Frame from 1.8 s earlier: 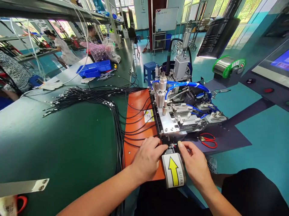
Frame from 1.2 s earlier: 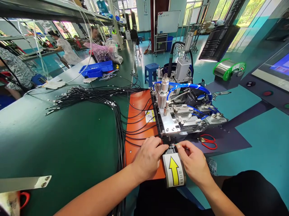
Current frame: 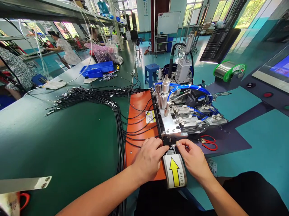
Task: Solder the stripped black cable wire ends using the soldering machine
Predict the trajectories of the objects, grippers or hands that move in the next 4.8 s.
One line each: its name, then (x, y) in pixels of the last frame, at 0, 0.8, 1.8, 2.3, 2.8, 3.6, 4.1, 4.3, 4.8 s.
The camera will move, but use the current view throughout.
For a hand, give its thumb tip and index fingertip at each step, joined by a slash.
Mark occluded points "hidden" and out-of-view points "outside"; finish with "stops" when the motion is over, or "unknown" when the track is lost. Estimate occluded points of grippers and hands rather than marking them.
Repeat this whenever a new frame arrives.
black cable with stripped end: (148, 149) (137, 147) (149, 140) stops
black cable with stripped end: hidden hidden (130, 147) (143, 142) (155, 150) stops
left hand: (162, 152)/(169, 148) (161, 152)/(165, 152) (125, 147)/(134, 148) (140, 140)/(143, 141) (178, 159)/(177, 159) (174, 154)/(172, 158) stops
right hand: (177, 142)/(176, 147) (186, 146)/(184, 150) (135, 155)/(133, 155) (157, 175)/(154, 177) (182, 156)/(181, 148) (185, 158)/(181, 148) (180, 154)/(177, 157) (186, 149)/(183, 152) (183, 144)/(184, 153)

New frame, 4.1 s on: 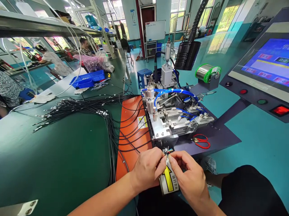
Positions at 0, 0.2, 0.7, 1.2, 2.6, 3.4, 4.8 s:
black cable with stripped end: (147, 158) (146, 158) (146, 158) (142, 156) (142, 156) stops
left hand: (165, 159)/(164, 163) (166, 159)/(163, 164) (166, 159)/(164, 163) (158, 159)/(166, 156) (161, 158)/(165, 154) (157, 156)/(162, 153) (157, 157)/(161, 151)
right hand: (171, 158)/(169, 161) (176, 152)/(175, 155) (172, 147)/(175, 157) (171, 147)/(171, 155) (169, 146)/(168, 151) (168, 145)/(169, 152) (168, 151)/(169, 160)

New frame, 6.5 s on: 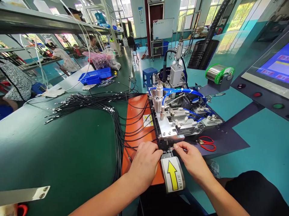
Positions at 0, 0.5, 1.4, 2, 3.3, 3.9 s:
black cable with stripped end: (144, 152) (141, 146) stops
black cable with stripped end: (129, 157) (135, 157) (144, 158) stops
left hand: (160, 156)/(163, 156) (168, 169)/(172, 169) (169, 160)/(170, 162) (168, 158)/(169, 161) (169, 160)/(170, 163) (169, 160)/(169, 164)

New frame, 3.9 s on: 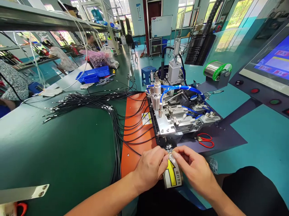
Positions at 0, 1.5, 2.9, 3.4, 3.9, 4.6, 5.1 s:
left hand: (167, 157)/(166, 160) (163, 156)/(168, 151) (160, 151)/(167, 148) stops
right hand: (175, 153)/(172, 155) (174, 145)/(173, 152) (172, 142)/(172, 148) (172, 142)/(172, 149) (172, 146)/(172, 154) (174, 142)/(172, 144) (173, 142)/(171, 147)

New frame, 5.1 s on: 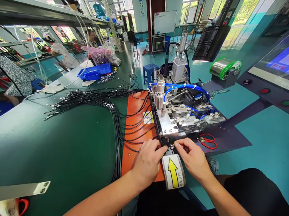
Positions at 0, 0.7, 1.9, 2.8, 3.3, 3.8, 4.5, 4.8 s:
black cable with stripped end: (142, 152) (139, 151) (141, 144) stops
black cable with stripped end: hidden hidden (119, 175) (131, 158) (150, 157) (148, 155) stops
bundle of black cables: (116, 118) (116, 118) (114, 135) (118, 130) (117, 120) stops
left hand: (162, 152)/(167, 148) (160, 151)/(163, 152) (119, 157)/(120, 155) (130, 143)/(126, 150) (170, 166)/(178, 161) (173, 158)/(171, 162) (172, 157)/(168, 163) (171, 157)/(168, 163)
right hand: (176, 143)/(174, 147) (184, 144)/(182, 149) (120, 179)/(121, 184) (132, 171)/(136, 176) (176, 169)/(170, 162) (184, 158)/(184, 147) (182, 146)/(183, 156) (181, 146)/(183, 156)

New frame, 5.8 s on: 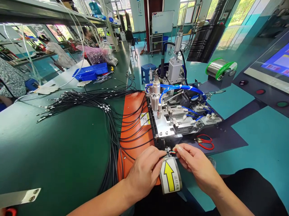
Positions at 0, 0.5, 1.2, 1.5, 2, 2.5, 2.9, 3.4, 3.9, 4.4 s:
left hand: (163, 160)/(168, 157) (163, 160)/(167, 157) (161, 159)/(168, 152) (157, 157)/(167, 151) (158, 156)/(167, 151) (159, 156)/(166, 151) stops

